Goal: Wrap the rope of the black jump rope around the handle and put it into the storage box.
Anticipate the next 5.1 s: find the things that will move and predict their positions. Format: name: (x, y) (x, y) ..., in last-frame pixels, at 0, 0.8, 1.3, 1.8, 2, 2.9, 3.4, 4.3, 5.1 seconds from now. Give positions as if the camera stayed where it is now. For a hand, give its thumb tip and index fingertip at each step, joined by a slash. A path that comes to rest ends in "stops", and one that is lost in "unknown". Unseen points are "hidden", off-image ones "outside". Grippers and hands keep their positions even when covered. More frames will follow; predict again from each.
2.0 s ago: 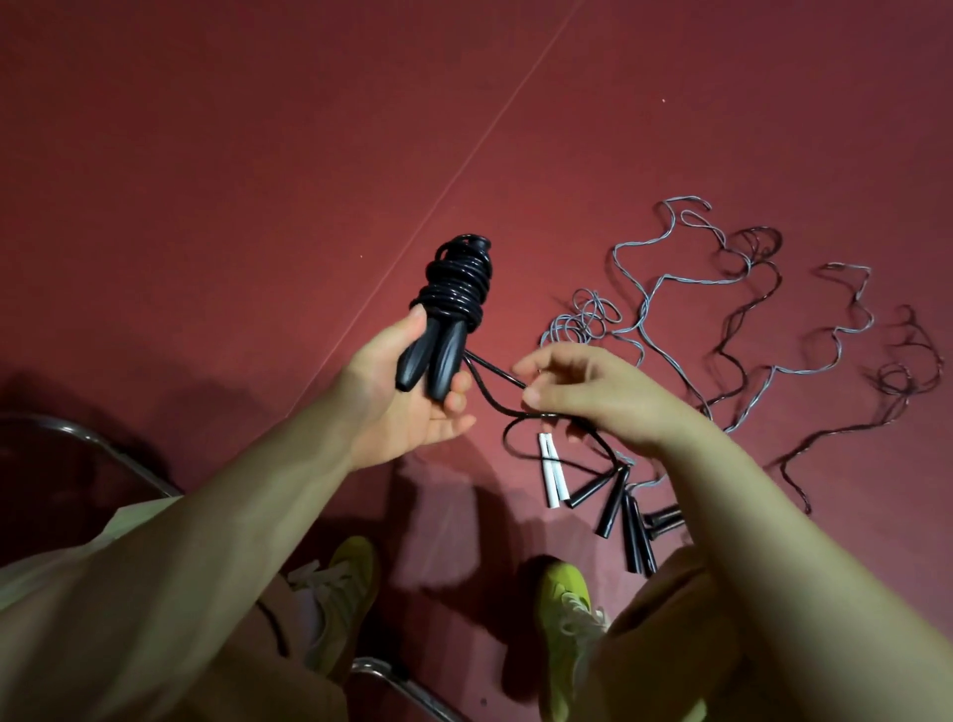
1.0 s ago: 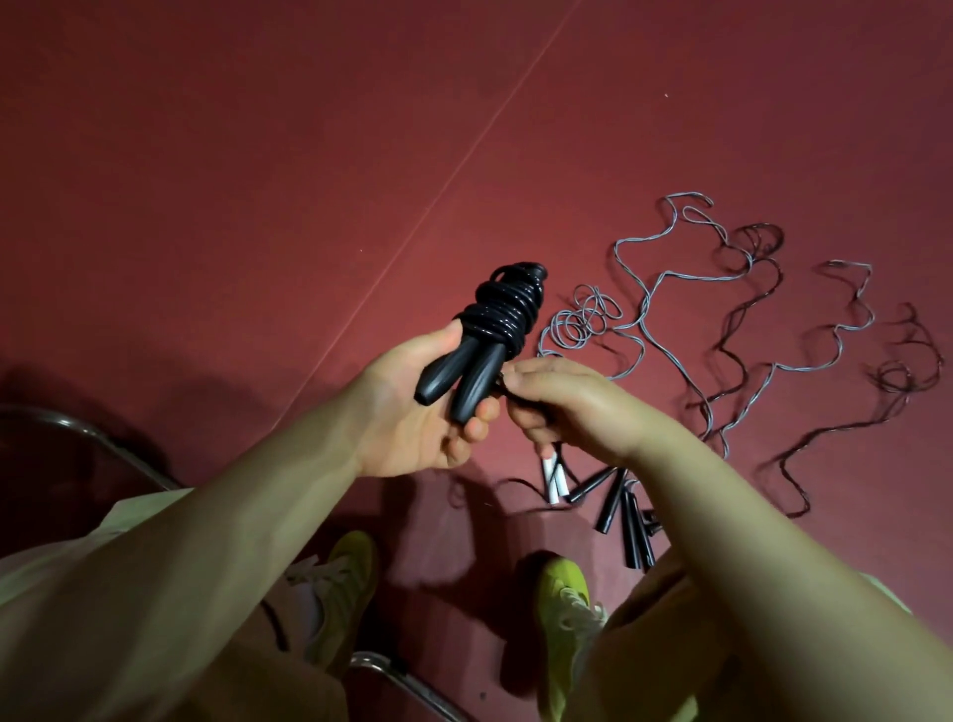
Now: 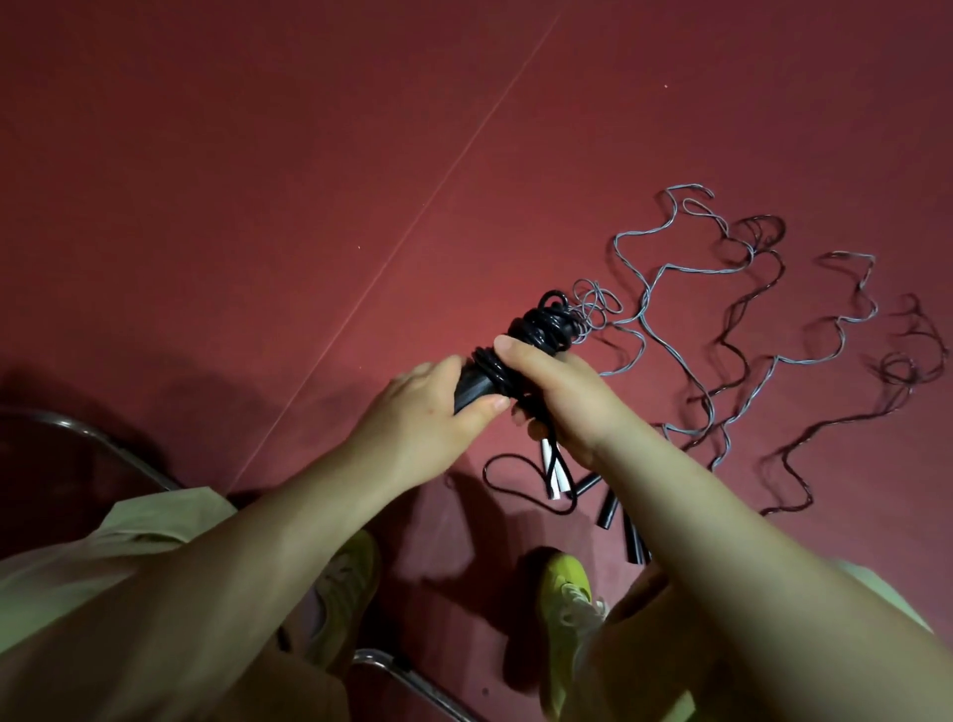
black jump rope with thick handles: (514, 357) (501, 364) (505, 371) (500, 371) (491, 374) (500, 387) (492, 403) (504, 379) (500, 398)
left hand: (502, 388)/(476, 390) (499, 397)/(491, 400) (495, 407)/(462, 401) (477, 338)/(501, 433) (474, 352)/(480, 427) (505, 417)/(511, 437) (485, 356)/(532, 483) (491, 356)/(478, 408) (495, 357)/(524, 427)
right hand: (489, 341)/(484, 374) (506, 348)/(512, 380) (497, 340)/(512, 389) (499, 348)/(510, 389) (497, 361)/(510, 412) (509, 370)/(508, 380) (509, 373)/(514, 405) (507, 338)/(514, 384) (513, 366)/(507, 364)

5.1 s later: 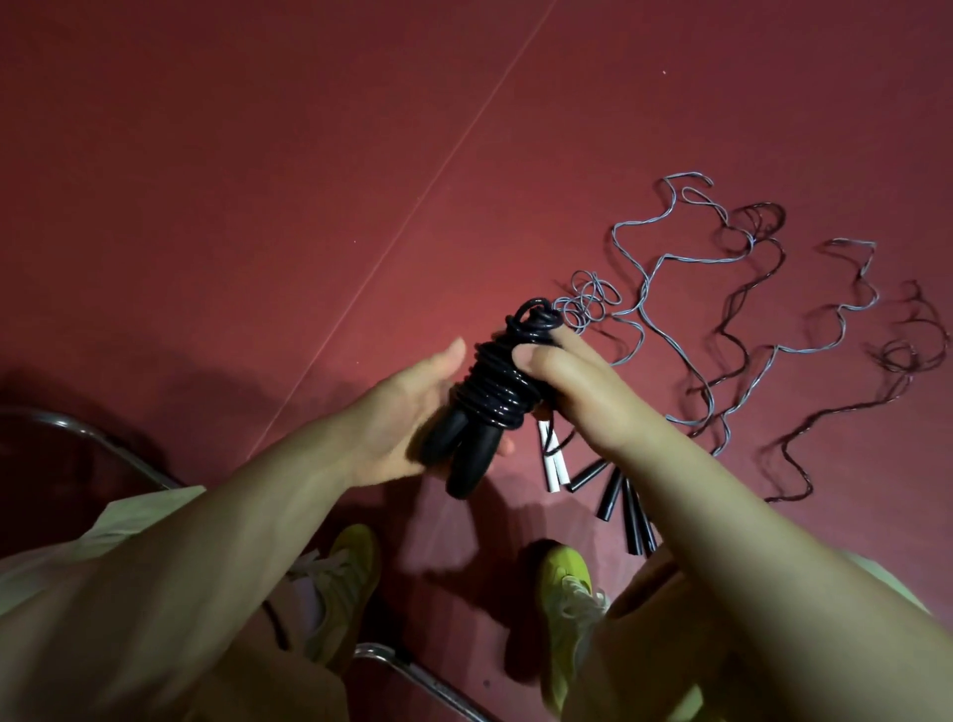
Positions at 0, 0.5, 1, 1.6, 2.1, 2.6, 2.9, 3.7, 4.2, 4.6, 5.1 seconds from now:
black jump rope with thick handles: (491, 392) (488, 394) (481, 397) (477, 379) (448, 356) (452, 367) (460, 373) (460, 377) (466, 392) (454, 387) (443, 380)
left hand: (486, 351)/(517, 420) (492, 332)/(517, 446) (476, 351)/(495, 430) (497, 388)/(509, 353) (459, 332)/(465, 326) (471, 345)/(477, 346) (479, 360)/(489, 346) (476, 362)/(473, 302) (478, 362)/(496, 322) (465, 352)/(499, 329) (443, 336)/(501, 356)
right hand: (504, 360)/(499, 358) (499, 340)/(502, 370) (485, 349)/(508, 383) (489, 369)/(483, 369) (524, 340)/(542, 346) (518, 340)/(515, 319) (527, 323)/(525, 308) (508, 351)/(524, 347) (512, 348)/(530, 350) (507, 353)/(518, 325) (501, 358)/(509, 298)

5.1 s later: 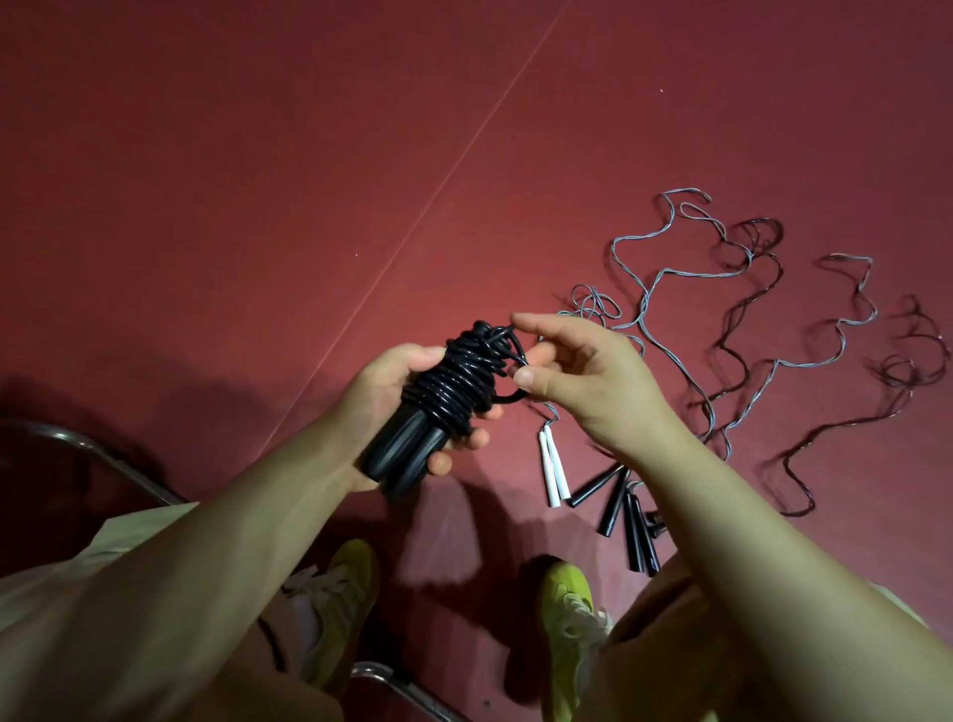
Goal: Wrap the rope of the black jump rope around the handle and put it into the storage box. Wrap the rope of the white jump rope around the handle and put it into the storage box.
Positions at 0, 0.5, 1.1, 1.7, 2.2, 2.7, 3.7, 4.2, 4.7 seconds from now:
black jump rope with thick handles: (447, 399) (451, 411) (473, 420) (716, 424) outside outside hidden hidden hidden
white-handled jump rope with gray cord: (552, 466) (552, 466) (552, 466) (552, 466) (552, 466) (552, 466) (552, 466) (552, 466) (566, 445)
left hand: (447, 355)/(505, 375) (460, 368)/(514, 403) (485, 378)/(526, 418) (724, 385)/(717, 370) outside outside (645, 410)/(630, 405) (533, 433)/(530, 444) (552, 385)/(556, 401)
right hand: (505, 377)/(512, 318) (505, 390)/(515, 349) (550, 323)/(581, 354) (831, 472)/(722, 453) outside outside (671, 442)/(668, 431) (546, 417)/(562, 409) (584, 384)/(578, 402)

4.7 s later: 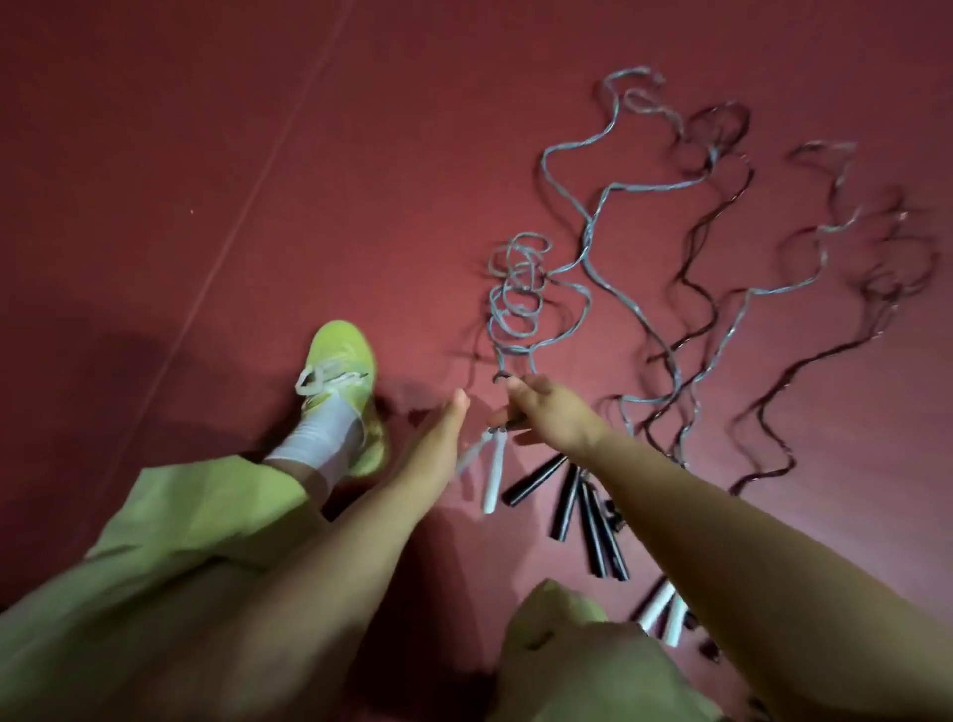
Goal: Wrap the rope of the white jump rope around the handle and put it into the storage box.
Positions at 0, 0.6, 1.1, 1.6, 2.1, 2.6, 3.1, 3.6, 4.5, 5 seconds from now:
white-handled jump rope with gray cord: (488, 464) (463, 666) outside outside (439, 689) (318, 590) (403, 698) (359, 611) (341, 540) (388, 675)
left hand: (458, 388)/(472, 402) (576, 673)/(556, 580) outside outside/(617, 648) (600, 671)/(585, 661) (446, 474)/(501, 403) (538, 719)/(562, 670) (493, 570)/(489, 501) (435, 428)/(439, 414) (529, 615)/(524, 611)
right hand: (503, 378)/(499, 403) (662, 372)/(623, 429) (608, 465)/(526, 432) (600, 348)/(658, 492) (521, 388)/(555, 538) (502, 461)/(469, 656) (449, 570)/(486, 562) (496, 447)/(464, 448) (479, 506)/(495, 487) (508, 582)/(549, 578)

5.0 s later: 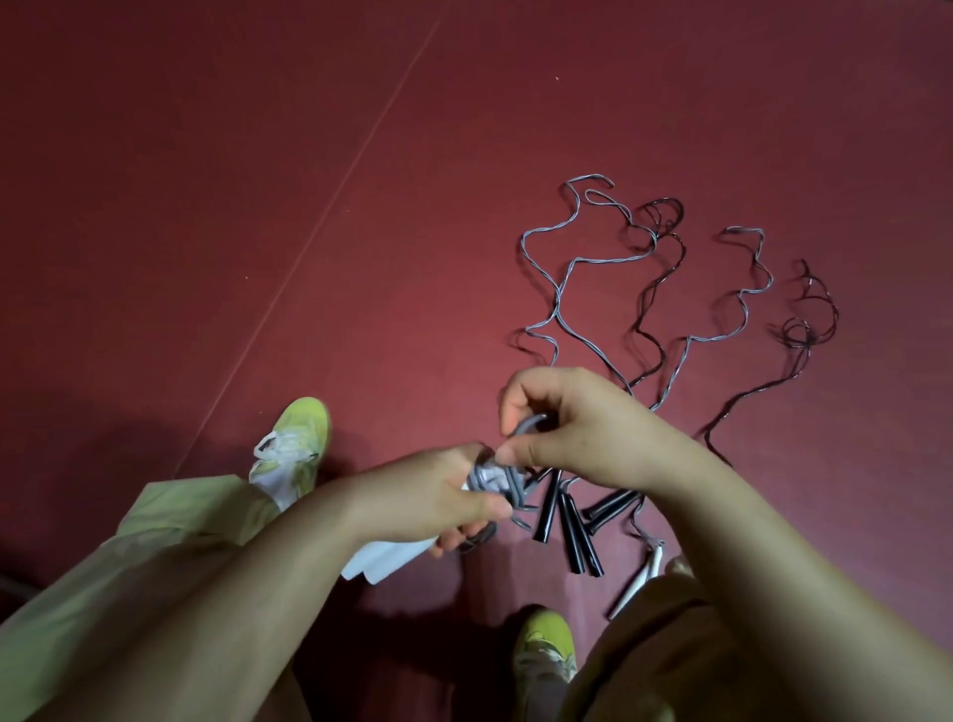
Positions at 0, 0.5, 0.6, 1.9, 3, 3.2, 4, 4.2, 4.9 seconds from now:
white-handled jump rope with gray cord: (424, 529) (432, 484) (423, 476) (441, 431) (480, 540) (452, 451) (465, 426) (462, 435) (478, 440)
left hand: (505, 498)/(502, 491) (505, 433)/(506, 434) (486, 410)/(489, 417) (475, 418)/(474, 433) (498, 581)/(504, 577) (474, 495)/(498, 502) (482, 440)/(437, 437) (492, 462)/(452, 445) (467, 379)/(518, 477)
right hand: (491, 455)/(509, 437) (477, 364)/(499, 398) (502, 330)/(473, 391) (487, 391)/(491, 424) (496, 429)/(527, 447) (511, 357)/(519, 401) (473, 386)/(488, 448) (486, 385)/(498, 442) (500, 376)/(508, 411)

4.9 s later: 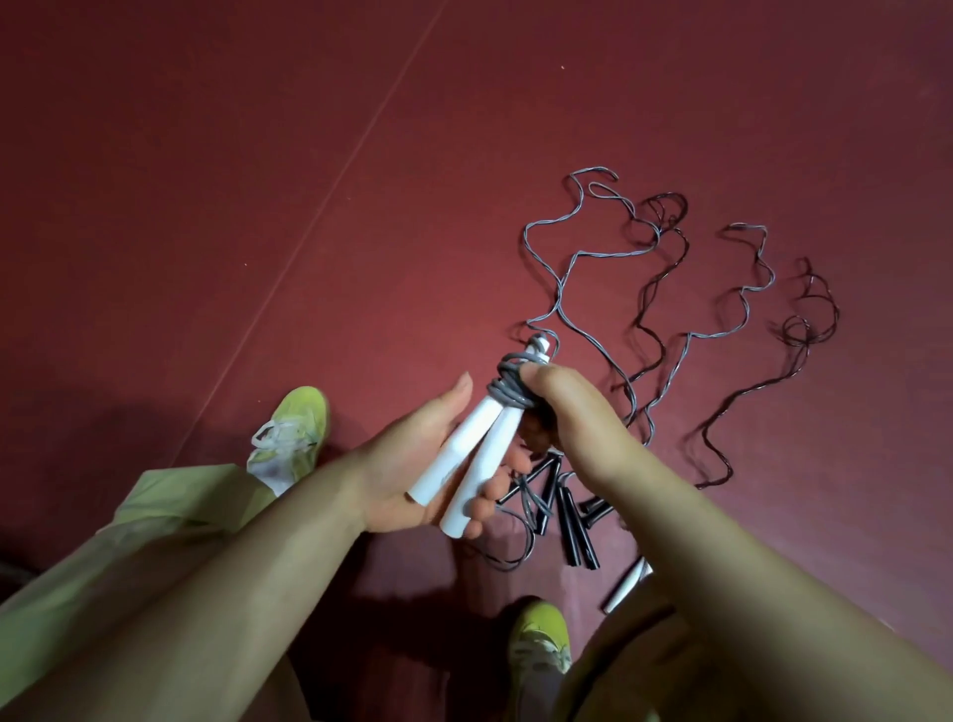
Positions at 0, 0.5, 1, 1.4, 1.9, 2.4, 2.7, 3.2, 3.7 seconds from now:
white-handled jump rope with gray cord: (484, 433) (477, 410) (473, 408) (488, 420) (486, 425) (480, 412) (472, 400) (486, 438) (493, 447)
left hand: (474, 372)/(524, 471) (470, 379)/(463, 442) (486, 408)/(444, 425) (489, 386)/(507, 425) (492, 383)/(508, 460) (481, 390)/(471, 444) (488, 408)/(442, 420) (509, 448)/(500, 464) (521, 406)/(510, 474)
right hand: (508, 370)/(514, 405) (501, 378)/(496, 410) (497, 364)/(505, 389) (523, 354)/(516, 370) (513, 352)/(503, 372) (513, 362)/(509, 411) (501, 353)/(496, 403) (506, 384)/(529, 406) (497, 364)/(521, 404)

